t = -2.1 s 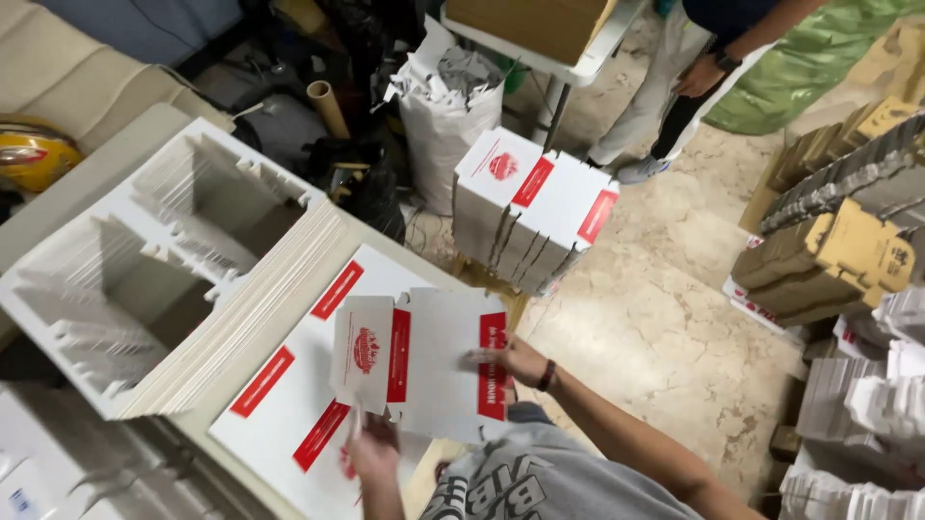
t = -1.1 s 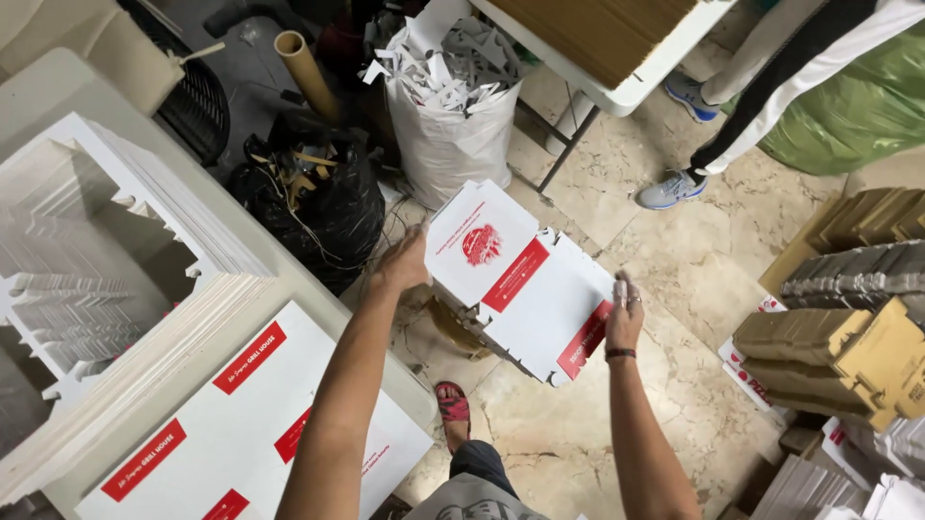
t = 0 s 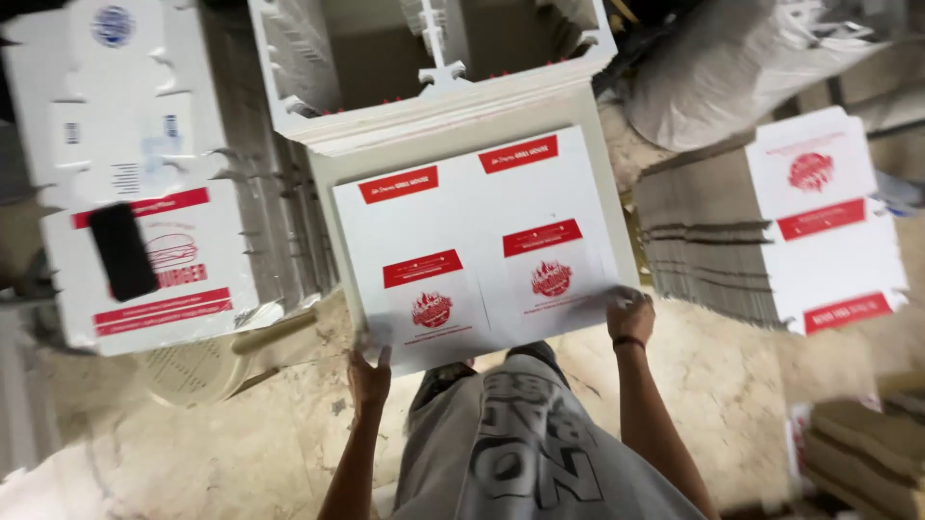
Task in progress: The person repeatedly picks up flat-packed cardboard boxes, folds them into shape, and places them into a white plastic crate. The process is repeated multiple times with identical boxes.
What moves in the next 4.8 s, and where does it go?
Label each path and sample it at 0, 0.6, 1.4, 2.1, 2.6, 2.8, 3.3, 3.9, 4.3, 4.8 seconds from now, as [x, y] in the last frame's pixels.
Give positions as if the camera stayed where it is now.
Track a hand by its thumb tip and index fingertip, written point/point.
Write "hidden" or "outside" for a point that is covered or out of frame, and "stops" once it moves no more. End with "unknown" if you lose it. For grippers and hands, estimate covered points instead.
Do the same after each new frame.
printed two-box cardboard sheets: [477, 248] [475, 246] [475, 245] [475, 286] [467, 222] [466, 189] [486, 240] [461, 283] stops
left hand: [387, 344]/[353, 329] [409, 344]/[387, 328] [377, 343]/[360, 329] [381, 389]/[387, 382] [213, 260]/[239, 234] [223, 184]/[251, 180] [318, 370]/[313, 351] [562, 355]/[560, 297] [569, 351]/[573, 289] [563, 349]/[573, 287]
right hand: [605, 292]/[618, 291] [613, 290]/[619, 292] [611, 296]/[607, 292] [609, 343]/[604, 344] [759, 160]/[732, 164] [731, 131]/[711, 118] [688, 312]/[696, 295] [591, 354]/[580, 370] [591, 357]/[585, 382] [584, 352]/[584, 378]

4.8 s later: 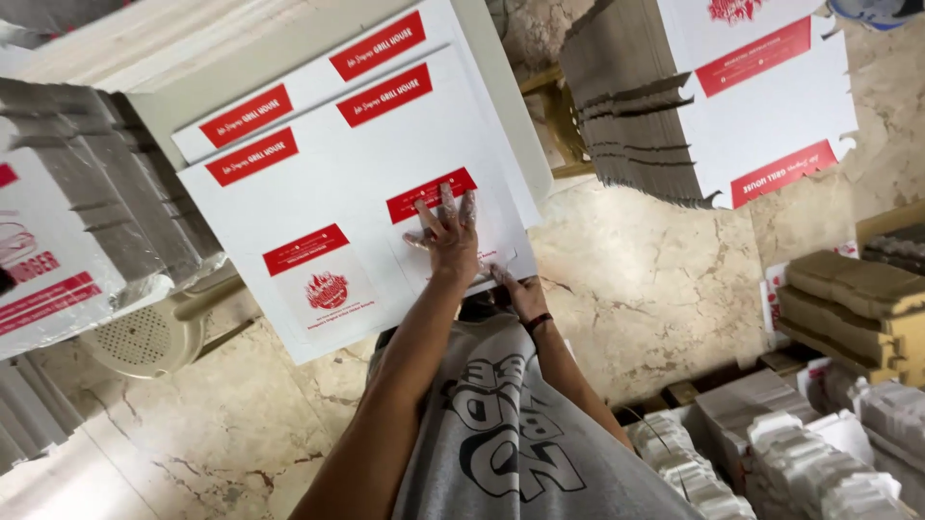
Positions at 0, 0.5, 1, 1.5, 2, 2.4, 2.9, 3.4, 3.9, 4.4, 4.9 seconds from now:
printed two-box cardboard sheets: [361, 209] [358, 211] [348, 206] [353, 218] [355, 214] [353, 216] [345, 206] [347, 208] [367, 193] [375, 200] [383, 206]
left hand: [470, 263]/[467, 194] [471, 236]/[470, 187] [471, 199]/[457, 138] [457, 173]/[433, 123] [455, 181]/[437, 123] [453, 175]/[438, 118] [462, 173]/[463, 137] [458, 169]/[461, 130] [439, 175]/[470, 133] unknown
right hand: [488, 264]/[493, 291] [494, 267]/[500, 272] [471, 217]/[488, 246] [498, 167]/[489, 203] [494, 158]/[493, 195] [495, 152]/[487, 185] [463, 147]/[482, 159] [447, 80]/[475, 101] [533, 61]/[536, 89] [376, 255]/[379, 187] [360, 250]/[386, 182]

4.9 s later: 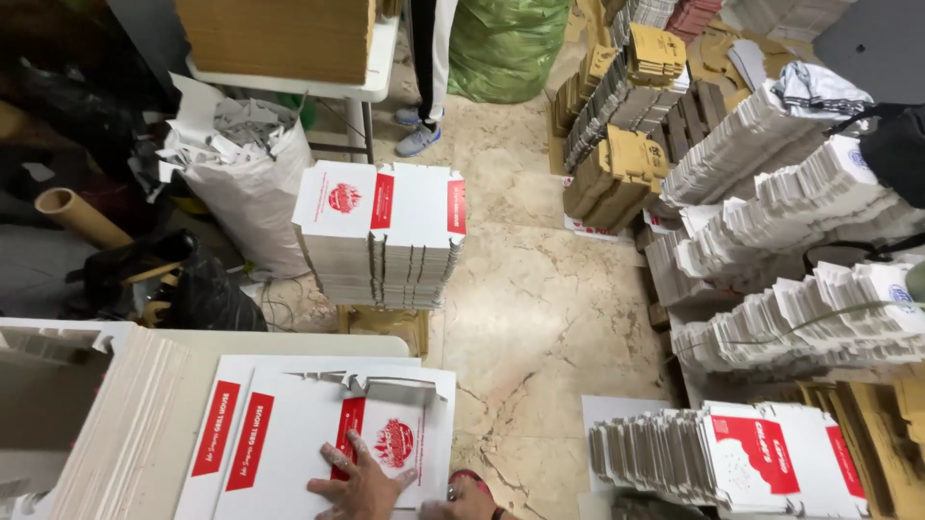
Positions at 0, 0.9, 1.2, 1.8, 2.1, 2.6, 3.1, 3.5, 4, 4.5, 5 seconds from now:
printed two-box cardboard sheets: [330, 491] [313, 506] [319, 512] [312, 511] [323, 495] outside [308, 515] outside outside outside outside
left hand: [419, 502]/[354, 465] outside outside outside outside outside outside outside outside outside outside
right hand: outside/[313, 476] outside outside outside outside outside outside outside outside outside outside

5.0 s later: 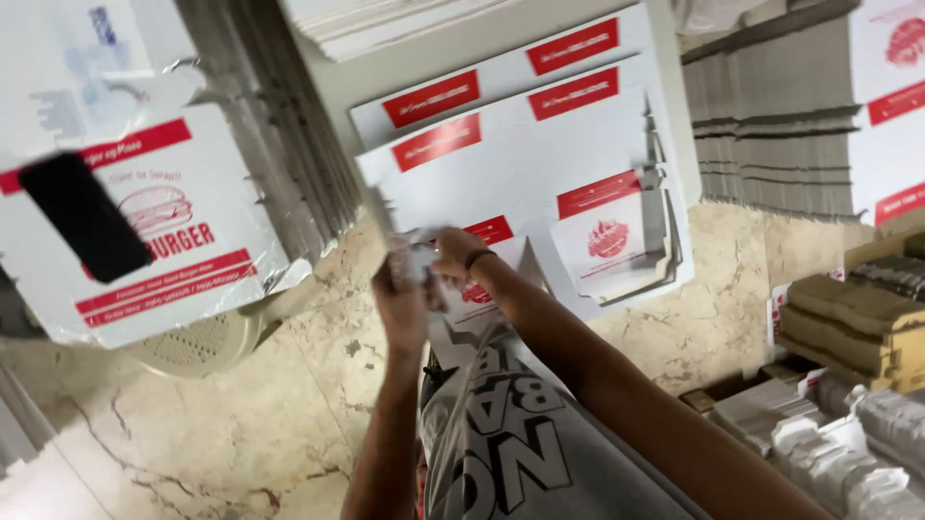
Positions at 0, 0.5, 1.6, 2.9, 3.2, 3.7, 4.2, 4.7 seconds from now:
printed two-box cardboard sheets: [523, 202] [530, 200] [532, 197] [537, 192] [532, 194] [537, 198] [535, 198] [539, 191]
left hand: [394, 247]/[428, 268] [424, 298]/[435, 299] [517, 217]/[474, 172] [507, 205]/[473, 169] [517, 230]/[504, 215] [561, 204]/[549, 234] [532, 210]/[562, 228] [553, 193]/[588, 223]
right hand: [429, 278]/[440, 278] [550, 270]/[578, 270] [543, 229]/[531, 257] [552, 225]/[550, 254] [540, 229]/[536, 253] [570, 205]/[578, 230] [555, 209]/[572, 219] [550, 218]/[566, 228]

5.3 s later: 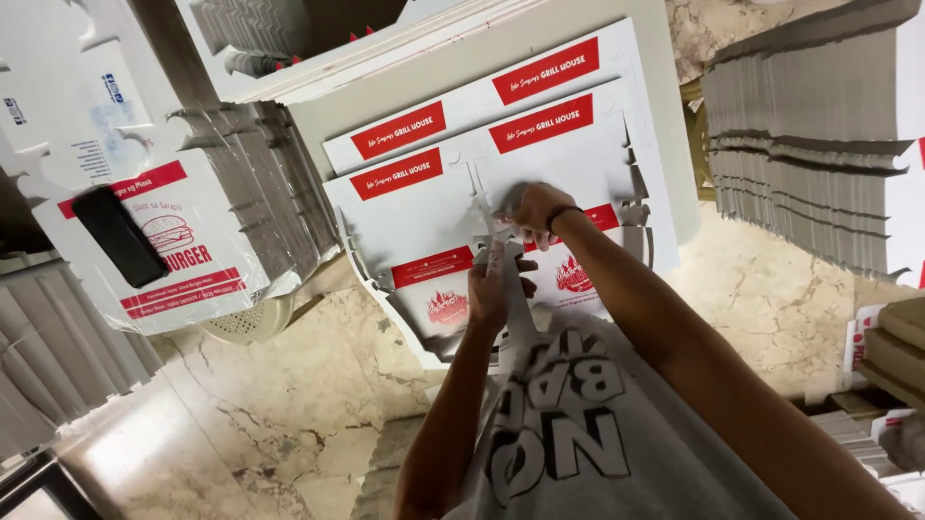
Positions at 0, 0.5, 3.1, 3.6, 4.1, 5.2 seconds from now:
printed two-box cardboard sheets: [494, 231] [496, 232] [357, 273] [502, 234] [505, 224] [490, 214]
left hand: [494, 242]/[521, 257] [502, 261]/[527, 265] [305, 369]/[283, 382] [454, 324]/[454, 311] unknown
right hand: [501, 218]/[522, 236] [496, 235]/[510, 228] [708, 462]/[662, 392] [450, 153]/[446, 110] [672, 271]/[668, 271] [645, 246]/[652, 236]

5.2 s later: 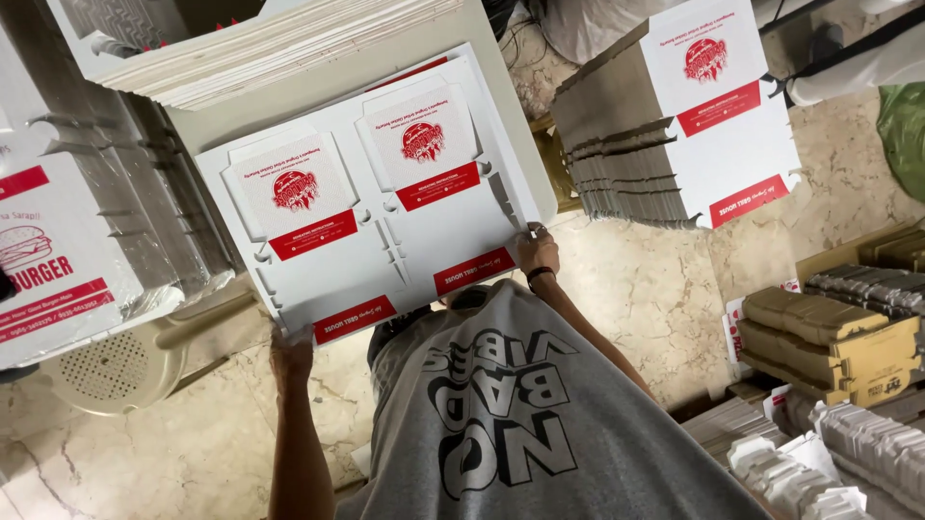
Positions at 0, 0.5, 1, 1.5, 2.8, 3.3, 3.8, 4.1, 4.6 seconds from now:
left hand: [314, 324]/[273, 323] [468, 253]/[455, 210] [494, 258]/[489, 208] [500, 241]/[490, 194] [460, 255]/[484, 228] [432, 267]/[461, 261] [431, 260]/[469, 238] [432, 257]/[473, 239] [431, 256]/[470, 249]
right hand: [520, 235]/[525, 229] [519, 250]/[528, 244] [517, 262]/[529, 259] [527, 247]/[528, 248] [514, 253]/[504, 272] [448, 281]/[454, 301] [424, 301]/[428, 303] [426, 301]/[433, 307] [420, 290]/[433, 309]

